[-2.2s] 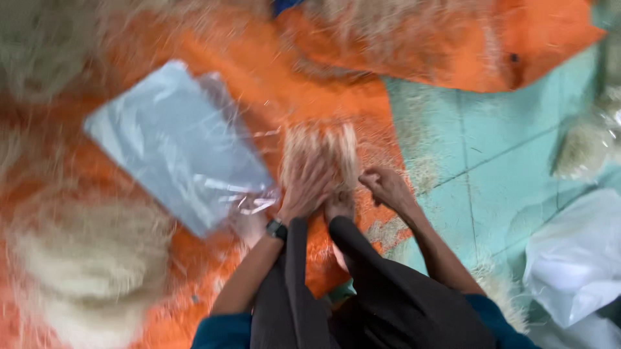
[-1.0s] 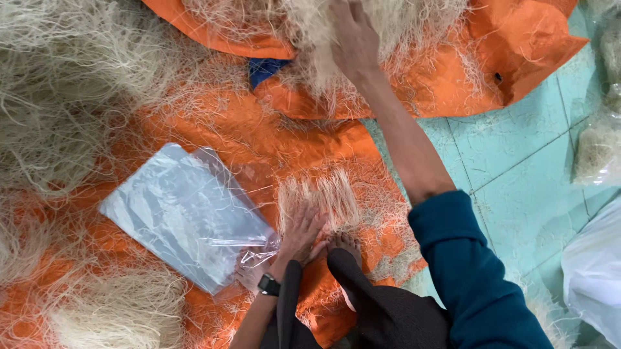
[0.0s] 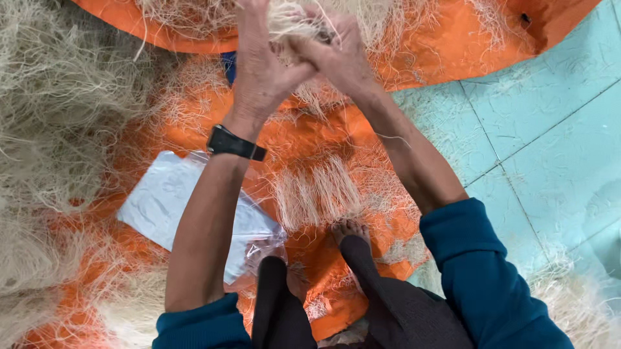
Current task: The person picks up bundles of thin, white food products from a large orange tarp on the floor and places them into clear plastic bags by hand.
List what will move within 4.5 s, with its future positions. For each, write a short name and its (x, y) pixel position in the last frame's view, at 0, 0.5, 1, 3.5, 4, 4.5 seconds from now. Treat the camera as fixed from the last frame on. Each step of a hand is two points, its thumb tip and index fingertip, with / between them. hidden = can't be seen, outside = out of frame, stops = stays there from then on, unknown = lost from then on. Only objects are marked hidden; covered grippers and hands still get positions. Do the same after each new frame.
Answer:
tangled handful of white noodles: (296, 24) (243, 114) (265, 127) (196, 153) (230, 143) (321, 190)
left hand: (321, 69)/outside (238, 130)/(233, 109) (259, 142)/(249, 101) (195, 180)/(195, 190) (234, 186)/(194, 144) (256, 248)/(244, 212)
right hand: (289, 41)/(291, 41) (272, 65)/(274, 33) (316, 64)/(279, 25) (237, 129)/(212, 101) (245, 144)/(253, 124) (324, 185)/(312, 163)

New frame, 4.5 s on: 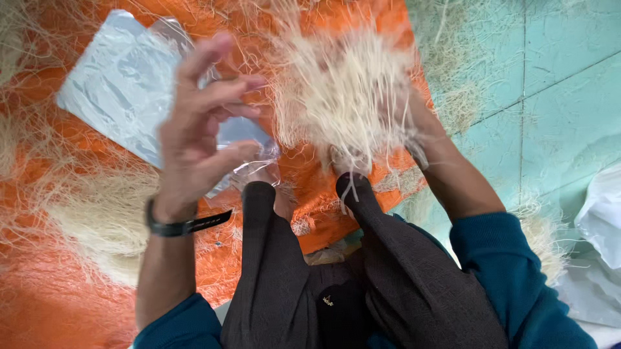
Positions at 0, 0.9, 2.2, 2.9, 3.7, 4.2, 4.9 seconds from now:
hank of long white noodles: (107, 213) (107, 213) (93, 233) (72, 213) (265, 112) (243, 133) (296, 124)
left hand: (273, 154)/(260, 100) (218, 189)/(209, 175) (142, 256)/(128, 261) (149, 212)/(122, 208) (210, 208)/(182, 195) (275, 167)/(282, 161) (327, 166)/(320, 156)
right hand: (356, 84)/(339, 53) (327, 145)/(323, 108) (156, 223)/(119, 222) (109, 197)/(79, 195) (327, 157)/(314, 127) (332, 218)/(317, 163) (335, 188)/(343, 165)

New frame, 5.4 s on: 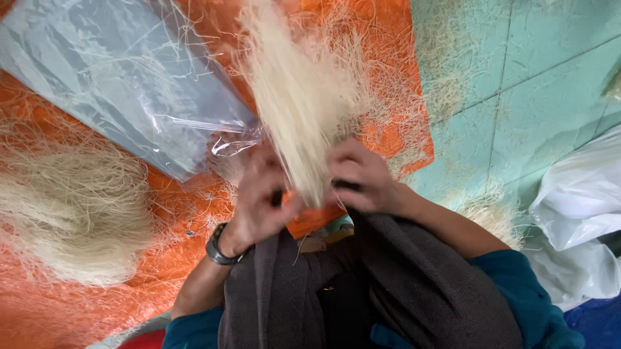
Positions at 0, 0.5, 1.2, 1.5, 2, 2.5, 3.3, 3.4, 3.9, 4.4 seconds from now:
bundle of white noodles: (344, 82) (344, 82) (344, 82) (324, 89) (324, 86) (318, 87) (323, 87) (319, 89) (316, 85) (309, 85)
hank of long white noodles: (291, 107) (342, 82) (328, 85) hidden hidden hidden hidden hidden hidden hidden
left hand: (313, 191)/(306, 180) (334, 148)/(327, 141) (333, 154)/(334, 143) (301, 143)/(298, 131) (252, 115)/(250, 114) (279, 119)/(273, 105) (305, 145)/(285, 126) (318, 141)/(287, 119) (348, 141)/(341, 114) (341, 147)/(347, 113)
right hand: (324, 188)/(325, 177) (331, 153)/(341, 151) (332, 146)/(342, 140) (365, 118)/(369, 117) (419, 114)/(423, 120) (358, 132)/(373, 145) (353, 134)/(352, 130) (348, 134)/(347, 132) (350, 127)/(346, 137) (407, 106)/(401, 115)

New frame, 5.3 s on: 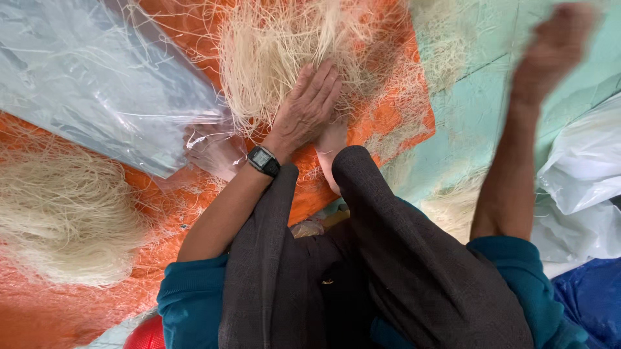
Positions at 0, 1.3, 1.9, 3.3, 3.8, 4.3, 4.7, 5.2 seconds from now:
bundle of white noodles: (286, 58) (283, 56) (292, 57) (304, 62) (298, 65) (298, 61) (295, 62) (296, 68)
left hand: (331, 100)/(339, 81) (304, 116)/(307, 118) (290, 120)/(290, 113) (269, 108)/(229, 80) (254, 103)/(238, 74) (251, 101)/(241, 76) (256, 102)/(248, 88) (257, 104)/(249, 96)
right hand: (554, 25)/(549, 30) (312, 85)/(323, 85) (342, 99)/(348, 78) (246, 52)/(218, 41) unknown

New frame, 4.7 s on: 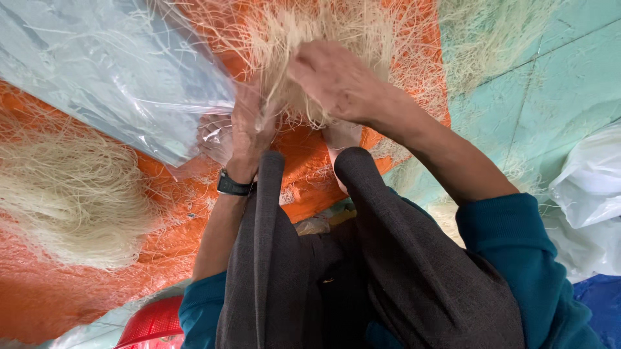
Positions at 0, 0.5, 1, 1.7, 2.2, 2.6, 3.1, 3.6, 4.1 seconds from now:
bundle of white noodles: (320, 58) (319, 64) (323, 55) (325, 57) (316, 60) (332, 58) (322, 73) (310, 29) (324, 12)
left hand: (277, 97)/(270, 82) (277, 99)/(270, 90) (279, 96)/(270, 78) (333, 115)/(274, 57) (302, 90)/(253, 56) (306, 115)/(274, 77) (268, 80)/(272, 49) (323, 91)/(322, 70) (332, 105)/(313, 75)
right hand: (298, 82)/(303, 90) (291, 61)/(306, 65) (304, 114)/(291, 112) (348, 89)/(386, 49) (353, 67)/(378, 33) (391, 60)/(369, 56) (314, 83)/(317, 31) (294, 46)/outside (299, 75)/outside

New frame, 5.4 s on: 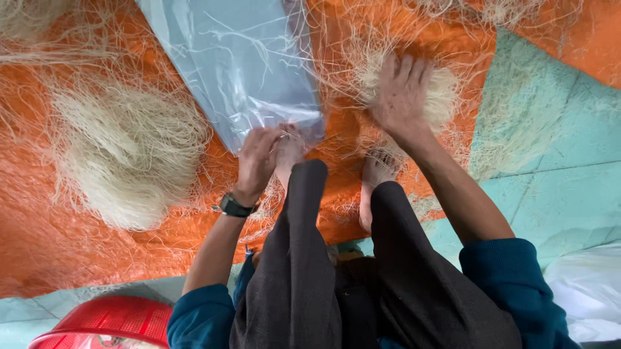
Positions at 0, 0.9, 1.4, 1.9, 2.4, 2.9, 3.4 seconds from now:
bundle of white noodles: (408, 89) (403, 86) (332, 130) (320, 123) (275, 142) (271, 132) (271, 126)
clear plastic bag: (247, 63) (245, 68) (244, 63) (242, 64) (247, 66) (251, 75) (251, 80)
left hand: (278, 146)/(283, 137) (245, 138)/(254, 116) (264, 132)/(264, 104) (260, 142)/(272, 114) (253, 147)/(262, 135) (273, 174)/(267, 166) (274, 180)/(269, 180)
right hand: (356, 99)/(394, 57) (384, 100)/(397, 81) (309, 161)/(294, 148) (297, 128)/(296, 125) (258, 141)/(269, 132) (250, 149)/(259, 134) (292, 190)/(282, 162)

